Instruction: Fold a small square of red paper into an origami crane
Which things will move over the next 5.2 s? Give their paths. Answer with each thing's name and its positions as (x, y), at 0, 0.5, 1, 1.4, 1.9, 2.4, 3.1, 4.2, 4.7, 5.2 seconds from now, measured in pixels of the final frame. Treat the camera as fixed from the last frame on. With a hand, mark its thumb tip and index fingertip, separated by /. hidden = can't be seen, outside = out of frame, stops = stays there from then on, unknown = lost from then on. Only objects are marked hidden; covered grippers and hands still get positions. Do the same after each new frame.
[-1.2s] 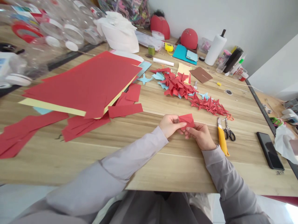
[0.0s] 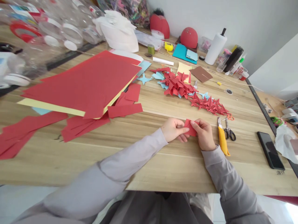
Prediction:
small red paper square: (190, 128) (191, 128) (191, 121) (189, 118) (192, 119) (186, 125) (186, 128) stops
left hand: (193, 129)/(187, 132) (193, 129)/(187, 132) (192, 124)/(188, 127) (188, 121)/(185, 125) (188, 123)/(190, 123) (188, 122)/(188, 118) (187, 123)/(188, 120) (189, 123)/(188, 123) (190, 121)/(189, 124) (191, 123)/(189, 125)
right hand: (191, 122)/(192, 127) (192, 121)/(191, 127) (196, 119)/(192, 124) (196, 119)/(196, 122) (196, 120)/(199, 120) (192, 122)/(193, 121) (191, 124)/(191, 122) (191, 122)/(190, 123) stops

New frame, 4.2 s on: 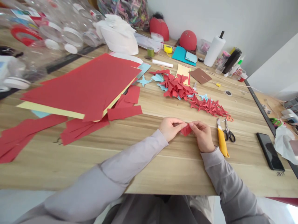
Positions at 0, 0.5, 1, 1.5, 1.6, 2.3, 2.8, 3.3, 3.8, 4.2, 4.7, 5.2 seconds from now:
small red paper square: (186, 130) (186, 131) (187, 131) (186, 127) (187, 126) (185, 126) (185, 126) (185, 125) stops
left hand: (188, 125)/(188, 125) (189, 123)/(188, 126) (191, 125)/(189, 127) (188, 119)/(187, 125) (187, 118)/(187, 124) (186, 120)/(183, 122) (187, 120)/(184, 121) (186, 117)/(183, 120) (186, 117)/(184, 119) (187, 120)/(186, 116) stops
right hand: (191, 124)/(189, 125) (190, 124)/(189, 125) (190, 124)/(190, 127) (190, 121)/(189, 124) (190, 120)/(189, 123) (186, 119)/(185, 125) (186, 119)/(186, 125) (185, 120)/(185, 125) (186, 121)/(185, 125) (187, 120)/(185, 122) (185, 121)/(184, 125) (187, 120)/(186, 120)

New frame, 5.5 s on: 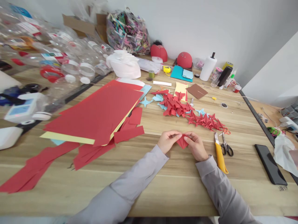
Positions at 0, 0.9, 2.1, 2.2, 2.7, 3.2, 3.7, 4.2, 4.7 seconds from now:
small red paper square: (183, 142) (184, 139) (183, 137) (183, 137) (178, 134) (181, 140) stops
left hand: (183, 135)/(183, 135) (182, 135)/(182, 131) (179, 135)/(183, 135) (179, 135)/(183, 135) (183, 136)/(183, 136) (183, 137)/(182, 131) (183, 139)/(183, 135) (184, 142)/(185, 136) (182, 136)/(182, 131)
right hand: (185, 138)/(184, 135) (188, 133)/(187, 138) (187, 139)/(185, 135) (187, 137)/(185, 134) (185, 138)/(185, 133) (187, 137)/(187, 139) (189, 134)/(189, 134) (189, 134)/(189, 133) (185, 137)/(188, 129)

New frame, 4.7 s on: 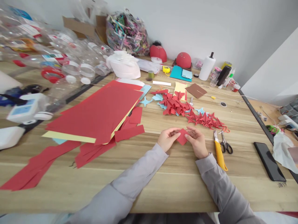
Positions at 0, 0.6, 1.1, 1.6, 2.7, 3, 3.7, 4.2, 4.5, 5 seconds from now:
small red paper square: (182, 137) (182, 140) (182, 140) (181, 139) (181, 134) (180, 134) (182, 131) stops
left hand: (182, 134)/(182, 129) (183, 137)/(182, 133) (183, 136)/(181, 134) (180, 133)/(180, 133) (181, 135)/(181, 130) (181, 135)/(180, 128) (180, 134)/(175, 128) (182, 136)/(183, 133) (182, 135)/(182, 130) (180, 135)/(181, 129)
right hand: (185, 136)/(187, 128) (184, 137)/(184, 134) (185, 136)/(185, 133) (187, 134)/(186, 132) (188, 137)/(184, 134) (186, 138)/(183, 133) (185, 137)/(183, 133) (187, 136)/(186, 135) (184, 137)/(185, 134) (183, 137)/(182, 134)

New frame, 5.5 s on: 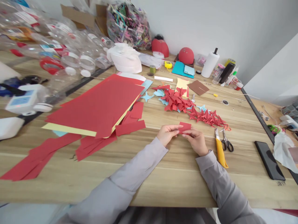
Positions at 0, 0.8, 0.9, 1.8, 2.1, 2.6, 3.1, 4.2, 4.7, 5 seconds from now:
left hand: (180, 131)/(183, 126) (183, 134)/(185, 130) (183, 135)/(185, 130) (186, 137)/(186, 130) (186, 136)/(185, 130) (184, 138)/(185, 128) (189, 134)/(185, 131) (189, 134)/(187, 134) stops
right hand: (183, 135)/(182, 133) (187, 130)/(189, 131) (187, 130)/(189, 131) (187, 130)/(190, 131) (188, 129)/(190, 131) (189, 129)/(191, 130) (187, 130)/(190, 131) (187, 131)/(187, 135) (187, 132)/(189, 135) (187, 132)/(190, 129)

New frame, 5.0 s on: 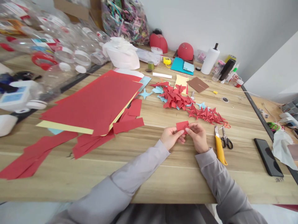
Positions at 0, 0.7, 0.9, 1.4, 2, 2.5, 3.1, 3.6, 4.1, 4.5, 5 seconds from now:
right hand: (186, 129)/(190, 126) (187, 128)/(189, 129) (187, 129)/(189, 128) (185, 131)/(188, 129) (185, 132)/(187, 130) (186, 129)/(188, 132) (187, 127)/(190, 126) (185, 130)/(188, 124) (188, 128)/(192, 121) (190, 127)/(194, 119) (188, 129)/(191, 120)

